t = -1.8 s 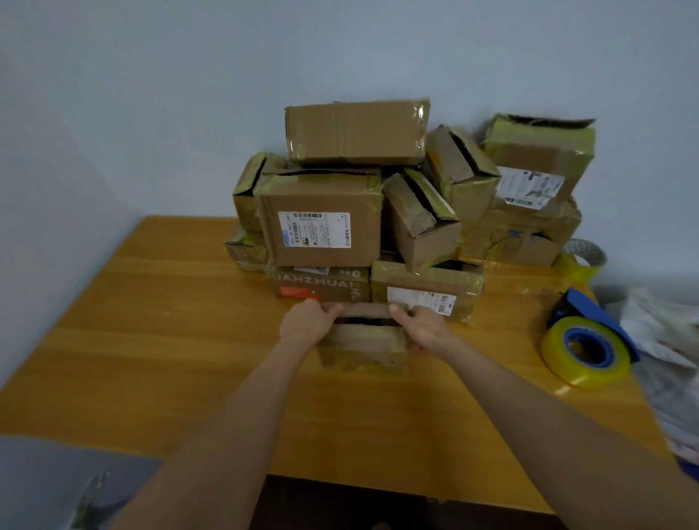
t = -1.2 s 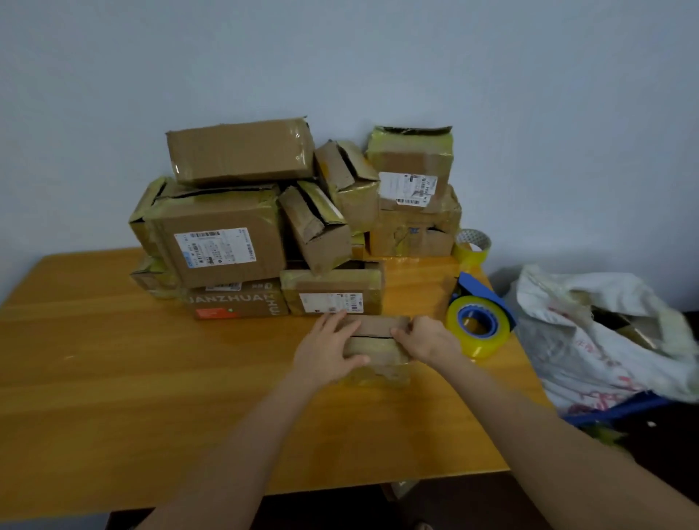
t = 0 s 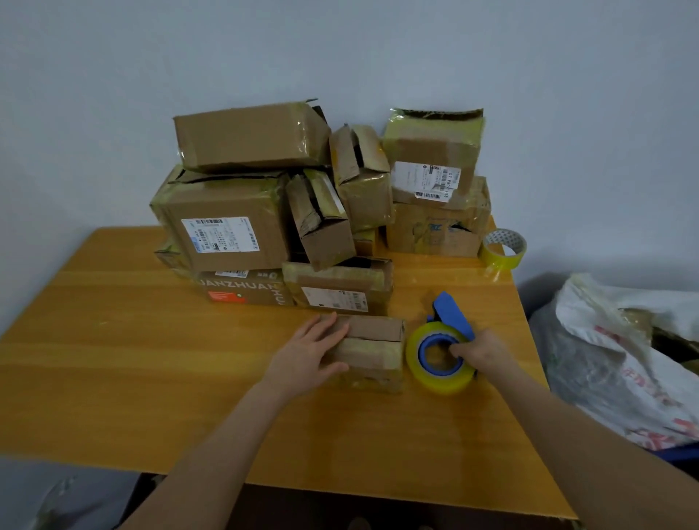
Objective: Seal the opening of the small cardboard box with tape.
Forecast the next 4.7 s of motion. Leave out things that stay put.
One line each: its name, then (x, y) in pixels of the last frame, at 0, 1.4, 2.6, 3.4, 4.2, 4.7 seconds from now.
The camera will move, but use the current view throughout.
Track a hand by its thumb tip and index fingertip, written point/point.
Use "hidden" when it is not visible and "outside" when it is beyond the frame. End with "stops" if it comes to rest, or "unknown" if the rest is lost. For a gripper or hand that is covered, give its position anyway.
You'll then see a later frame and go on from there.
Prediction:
small cardboard box: (366, 351) (341, 365) (341, 365) (343, 366) (346, 362) (332, 363)
blue tape dispenser with yellowish tape roll: (441, 346) (372, 316) (380, 324) (365, 324) (397, 331) (379, 332)
left hand: (351, 363)/(346, 318) (320, 289)/(334, 312) (294, 337)/(298, 346) (328, 364)/(324, 324) (328, 364)/(331, 320) (320, 365)/(324, 318)
right hand: (453, 353)/(470, 355) (378, 340)/(374, 289) (376, 339)/(368, 291) (348, 336)/(352, 287) (392, 341)/(383, 306) (371, 348)/(364, 302)

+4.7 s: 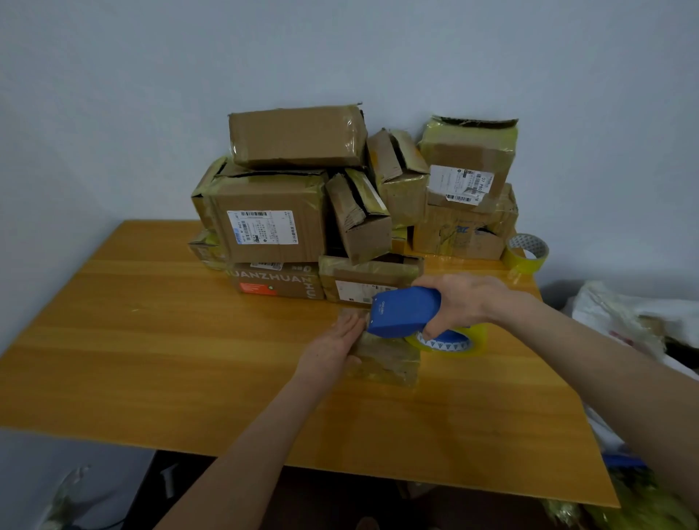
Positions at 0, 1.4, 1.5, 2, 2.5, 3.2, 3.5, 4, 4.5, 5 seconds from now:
small cardboard box: (381, 348) (388, 343) (389, 344) (375, 340) (377, 337) (378, 336) (376, 338) (373, 341) (365, 334) (394, 342)
blue tape dispenser with yellowish tape roll: (425, 320) (483, 342) (475, 350) (464, 348) (491, 355) (468, 357) (495, 357) (481, 353) (473, 344) (476, 335)
left hand: (360, 354)/(364, 309) (386, 333)/(377, 306) (387, 334)/(376, 306) (406, 354)/(398, 314) (404, 344)/(397, 313) (403, 342)/(401, 311) (402, 342)/(400, 310) (412, 343)/(403, 312) (401, 348)/(373, 301) (402, 385)/(406, 322)
right hand: (418, 335)/(407, 294) (486, 361)/(470, 324) (481, 370)/(467, 333) (466, 368)/(457, 331) (489, 376)/(484, 336) (456, 366)/(457, 344) (473, 362)/(481, 340) (463, 334)/(481, 331) (459, 332)/(474, 323) (463, 335)/(476, 322)

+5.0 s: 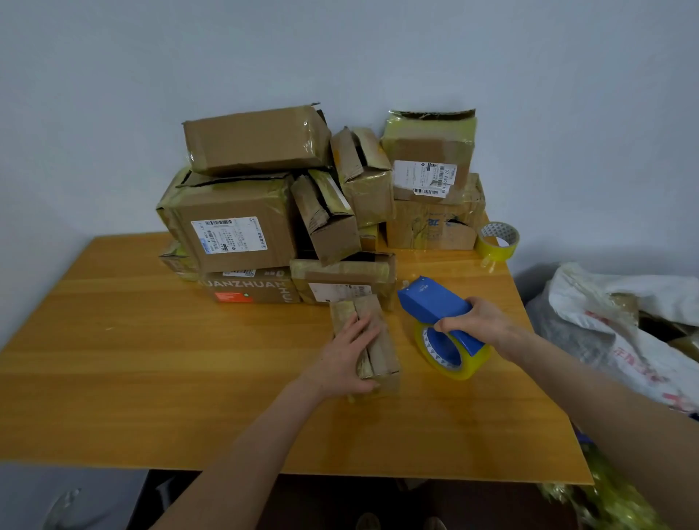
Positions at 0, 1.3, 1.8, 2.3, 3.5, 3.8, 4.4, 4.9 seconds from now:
small cardboard box: (366, 342) (392, 354) (392, 354) (392, 354) (383, 346) stops
blue tape dispenser with yellowish tape roll: (447, 328) (455, 328) (478, 360) (490, 364) (468, 373) (467, 376) (486, 375) (482, 378)
left hand: (378, 384)/(378, 320) (380, 317)/(386, 317) (332, 355)/(336, 364) (339, 369)/(345, 380) (353, 365)/(353, 336) (384, 372)/(380, 336) (391, 380)/(385, 340) (394, 388)/(387, 341)
right hand: (434, 329)/(447, 315) (454, 345)/(437, 305) (478, 374)/(452, 330) (491, 377)/(469, 337) (462, 390)/(451, 352) (462, 394)/(449, 351) (494, 394)/(469, 352) (484, 393)/(464, 354)

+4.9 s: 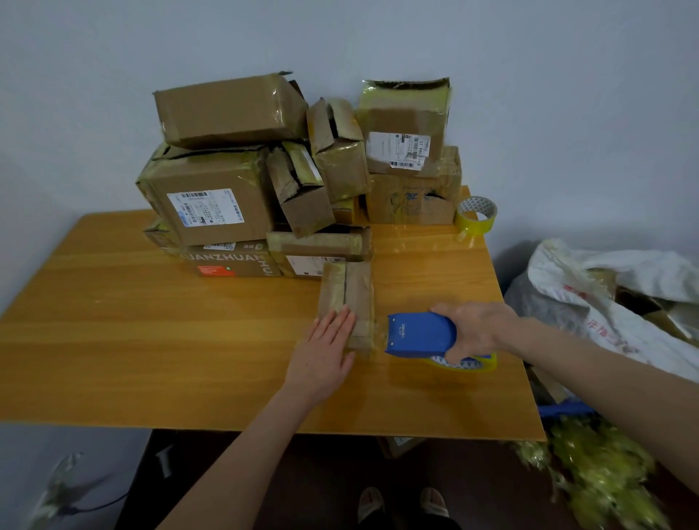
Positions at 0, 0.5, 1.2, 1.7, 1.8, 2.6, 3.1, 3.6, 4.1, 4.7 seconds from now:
blue tape dispenser with yellowish tape roll: (439, 340) (424, 341) (438, 320) (430, 326) (434, 327) (437, 322) stops
left hand: (356, 349)/(353, 307) (356, 346)/(352, 305) (362, 346)/(353, 304) (359, 343)/(354, 303) (346, 333)/(338, 294) (321, 323)/(313, 320) (329, 336)/(319, 333) (330, 342)/(318, 323) (339, 335)/(322, 323) (329, 311)/(328, 336)
right hand: (443, 355)/(429, 320) (422, 358)/(415, 328) (420, 307)/(441, 310) (432, 297)/(447, 323) (428, 296)/(438, 308) (357, 316)/(376, 293) (357, 334)/(362, 298) (363, 345)/(365, 311) (358, 342)/(366, 306) (362, 312)/(370, 333)

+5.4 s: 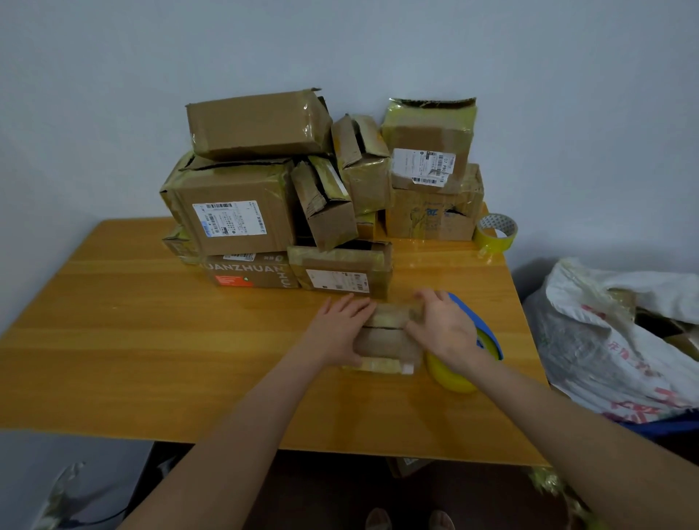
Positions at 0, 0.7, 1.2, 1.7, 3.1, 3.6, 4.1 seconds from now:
small cardboard box: (382, 337) (375, 326) stops
blue tape dispenser with yellowish tape roll: (465, 345) (457, 346) (452, 343) (452, 337) (467, 345) (466, 353) (448, 355)
left hand: (361, 349)/(374, 295) (394, 343)/(376, 306) (386, 355)/(372, 309) (386, 360)/(377, 312) (316, 343)/(318, 354) (329, 346)/(330, 360) (333, 339)/(331, 349)
right hand: (404, 318)/(413, 295) (433, 319)/(453, 302) (460, 341)/(480, 327) (447, 338)/(453, 324) (478, 363)/(449, 318) (480, 373)/(454, 331) (461, 377)/(439, 341)

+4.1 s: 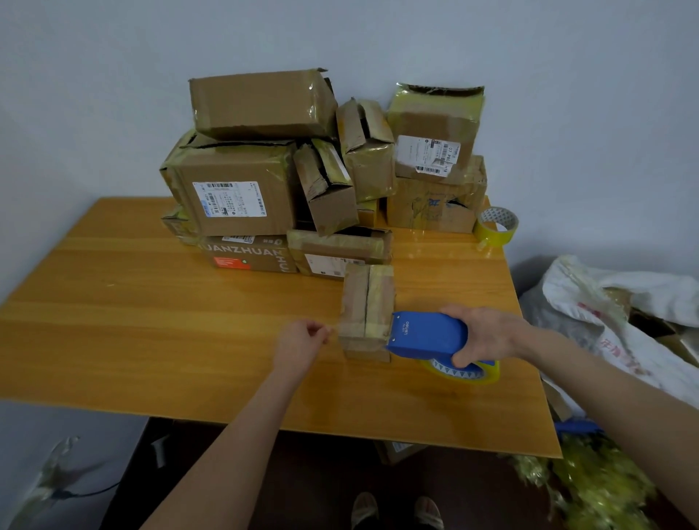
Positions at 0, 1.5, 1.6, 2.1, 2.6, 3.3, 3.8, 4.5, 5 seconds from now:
blue tape dispenser with yellowish tape roll: (442, 343) (454, 344) (452, 345) (452, 347) (451, 353) (441, 318) (451, 325) stops
left hand: (329, 324)/(326, 333) (361, 357)/(380, 308) (361, 357)/(380, 308) (363, 360)/(380, 308) (367, 362)/(381, 309) (375, 358)/(381, 310) (355, 322)/(347, 307) (353, 335)/(340, 318) (364, 339)/(338, 292)
right hand: (454, 365)/(435, 329) (458, 359)/(428, 314) (456, 358)/(424, 315) (445, 358)/(419, 315) (446, 366)/(423, 319) (443, 303)/(447, 310) (374, 327)/(394, 307) (377, 339)/(380, 312) (372, 343)/(383, 321)

